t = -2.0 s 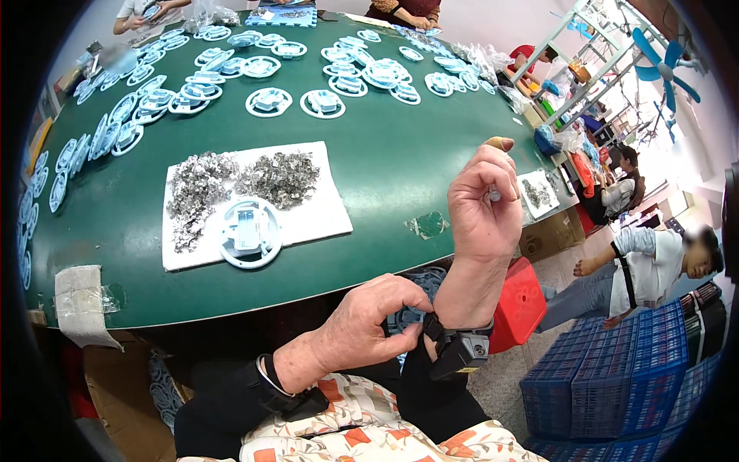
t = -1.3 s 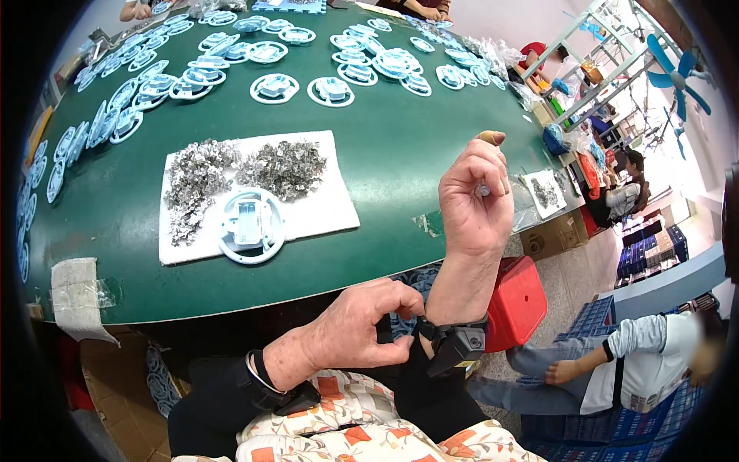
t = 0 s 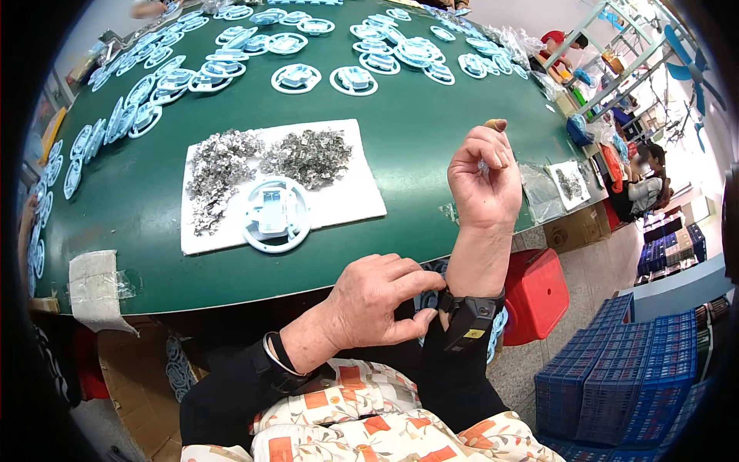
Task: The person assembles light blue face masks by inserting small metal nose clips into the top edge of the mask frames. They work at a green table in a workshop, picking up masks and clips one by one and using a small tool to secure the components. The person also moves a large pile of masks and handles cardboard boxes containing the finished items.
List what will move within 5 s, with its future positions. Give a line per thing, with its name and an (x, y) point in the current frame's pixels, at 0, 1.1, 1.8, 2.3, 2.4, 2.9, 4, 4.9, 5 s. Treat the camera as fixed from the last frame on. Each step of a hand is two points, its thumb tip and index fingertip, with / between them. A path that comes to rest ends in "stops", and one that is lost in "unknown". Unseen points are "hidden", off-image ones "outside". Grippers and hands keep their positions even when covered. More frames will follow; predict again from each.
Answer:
small thin metal tool: (484, 167) hidden (407, 263) hidden hidden hidden (442, 81) hidden hidden
left hand: (424, 309)/(433, 282) (445, 74)/(465, 89) (414, 161)/(411, 155) (370, 113)/(363, 113) (364, 117)/(360, 114) (380, 103)/(376, 101) (490, 248)/(498, 222) (249, 94)/(254, 85) (270, 93)/(268, 71)
right hand: (499, 126)/(506, 121) (310, 303)/(285, 288) (366, 270)/(359, 273) (259, 196)/(275, 163) (258, 181)/(273, 148) (254, 182)/(265, 143) (425, 75)/(424, 90) (439, 189)/(414, 208) (437, 191)/(411, 210)

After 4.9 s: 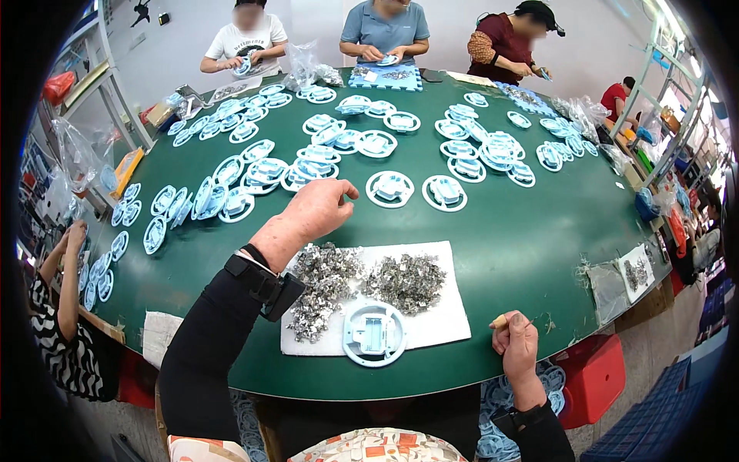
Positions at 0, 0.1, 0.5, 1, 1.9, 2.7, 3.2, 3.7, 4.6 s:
light blue round plastic frame: (374, 334) (374, 334) (374, 334) (374, 334) (382, 336) (372, 369) stops
small thin metal tool: hidden hidden hidden hidden (434, 338) (394, 295) (362, 289) (363, 289) (389, 306)
left hand: (346, 207)/(350, 194) (366, 205)/(362, 179) (387, 204)/(388, 176) (402, 203)/(393, 175) (385, 372)/(372, 313) (361, 349)/(369, 338) (360, 351)/(373, 349) (351, 342)/(368, 337) (350, 343)/(368, 339)
right hand: (518, 313)/(494, 326) (516, 315)/(491, 328) (519, 318)/(496, 329) (522, 316)/(499, 327) (440, 343)/(432, 330) (395, 304)/(391, 294) (369, 299)/(368, 293) (367, 295)/(366, 290) (398, 312)/(397, 305)

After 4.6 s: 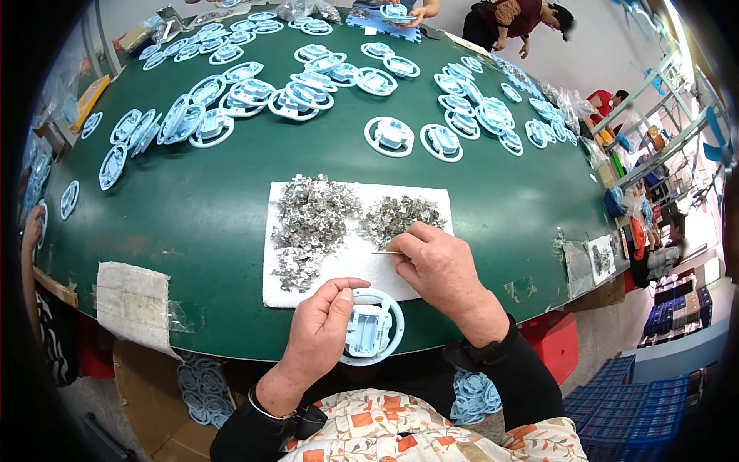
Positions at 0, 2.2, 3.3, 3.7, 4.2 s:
light blue round plastic frame: (367, 327) (369, 326) (377, 337) (336, 326) (323, 342)
small thin metal tool: (389, 252) (392, 312) (425, 298) (412, 315) (414, 306)
left hand: (348, 293)/(366, 289) (353, 288)/(366, 286) (364, 323)/(373, 297) (333, 307)/(376, 315) (318, 335)/(376, 343)
right hand: (399, 260)/(399, 252) (394, 319)/(396, 313) (396, 315)/(389, 317) (377, 327)/(378, 300) (382, 327)/(374, 314)

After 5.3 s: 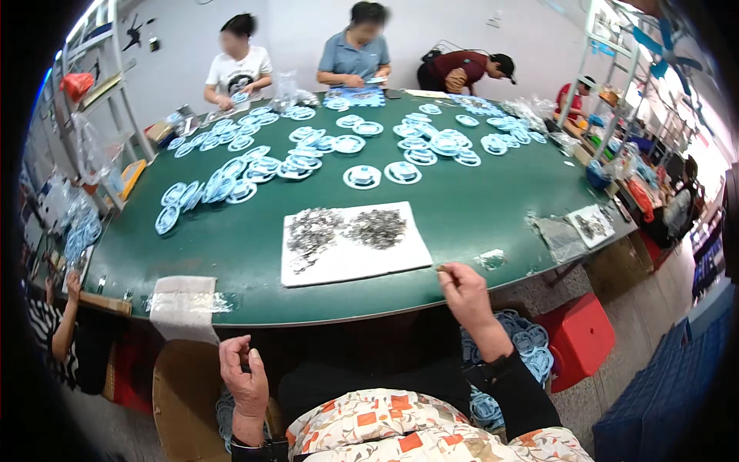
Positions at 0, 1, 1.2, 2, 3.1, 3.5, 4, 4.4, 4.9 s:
small thin metal tool: (445, 271) (403, 216) (344, 201) (313, 207) (317, 211) (326, 211) (325, 199) (333, 200) (334, 204)
left hand: (251, 354)/(244, 340) (282, 216)/(285, 214) (294, 210)/(301, 211) (302, 216)/(304, 216) (295, 228)/(300, 226) (286, 227)/(291, 222) (307, 219)/(297, 218) (301, 215)/(300, 219) (269, 227)/(271, 226)
right hand: (443, 274)/(443, 271) (398, 221)/(400, 216) (351, 208)/(348, 207) (320, 218)/(321, 218) (330, 217)/(323, 214) (341, 218)/(334, 214) (332, 206)/(332, 206) (340, 207)/(338, 205) (344, 211)/(338, 210)

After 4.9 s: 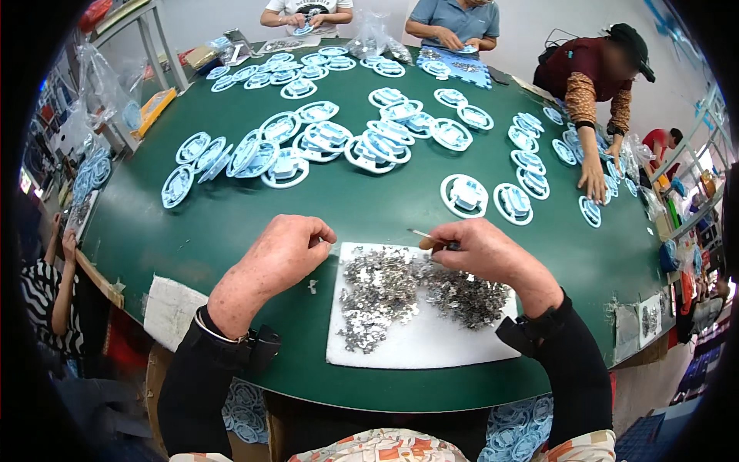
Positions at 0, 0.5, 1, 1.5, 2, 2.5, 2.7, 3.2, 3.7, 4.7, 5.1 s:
small thin metal tool: (428, 237) (516, 271) (540, 301) (520, 289) (547, 301) (613, 290) (631, 280) (650, 278) hidden hidden hidden
white foam tray of metal clips: (423, 305) (423, 305) (423, 305) (436, 297) (480, 307) (573, 296) (596, 285) (621, 279) (619, 284) stops
large cardboard box partly filled with blue frames: (237, 413) (237, 413) (237, 413) (237, 413) (237, 413) (237, 413) (237, 413) (237, 413) (237, 413) (227, 410) (225, 424)
left hand: (323, 248)/(326, 241) (330, 279)/(323, 277) (325, 292)/(324, 286) (333, 301)/(331, 300) (397, 322)/(389, 319) (536, 306)/(526, 306) (572, 295)/(563, 296) (609, 288)/(603, 292) (587, 333)/(579, 332) (296, 448)/(273, 439) outside
right hand: (441, 254)/(431, 245) (507, 288)/(502, 280) (531, 310)/(526, 313) (507, 310)/(507, 310) (537, 318)/(539, 311) (606, 307)/(608, 301) (625, 294)/(627, 290) (647, 288)/(649, 282) (594, 366)/(595, 361) (588, 340)/(591, 333) (591, 319)/(595, 315)

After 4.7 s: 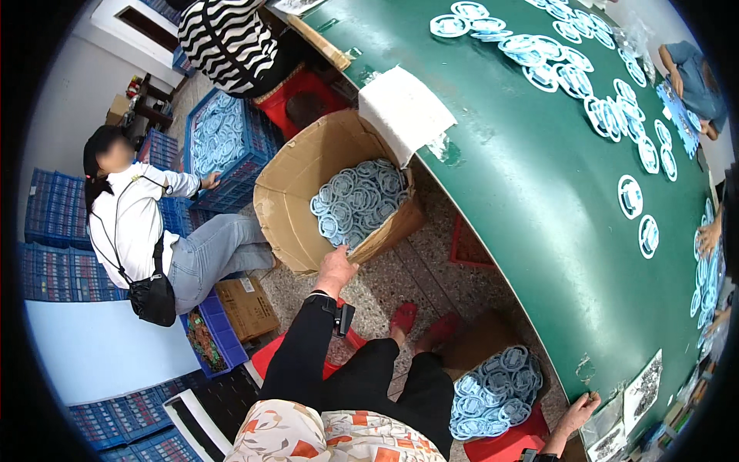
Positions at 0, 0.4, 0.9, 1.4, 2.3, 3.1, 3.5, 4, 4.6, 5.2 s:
large cardboard box partly filled with blue frames: (338, 194) (322, 204) (313, 314) (323, 352) (358, 396) (362, 416) (369, 436) (374, 455) (398, 457) (394, 455)
left hand: (355, 264)/(344, 244) (334, 292)/(330, 290) (326, 377)/(323, 373) (354, 399)/(354, 397) (391, 431)/(387, 430) (387, 446)/(386, 445) (383, 459)/(382, 457) outside outside outside
right hand: (587, 395)/(592, 393) (601, 384)/(604, 386) (595, 363)/(601, 360) (537, 442)/(543, 436) outside outside outside outside outside outside

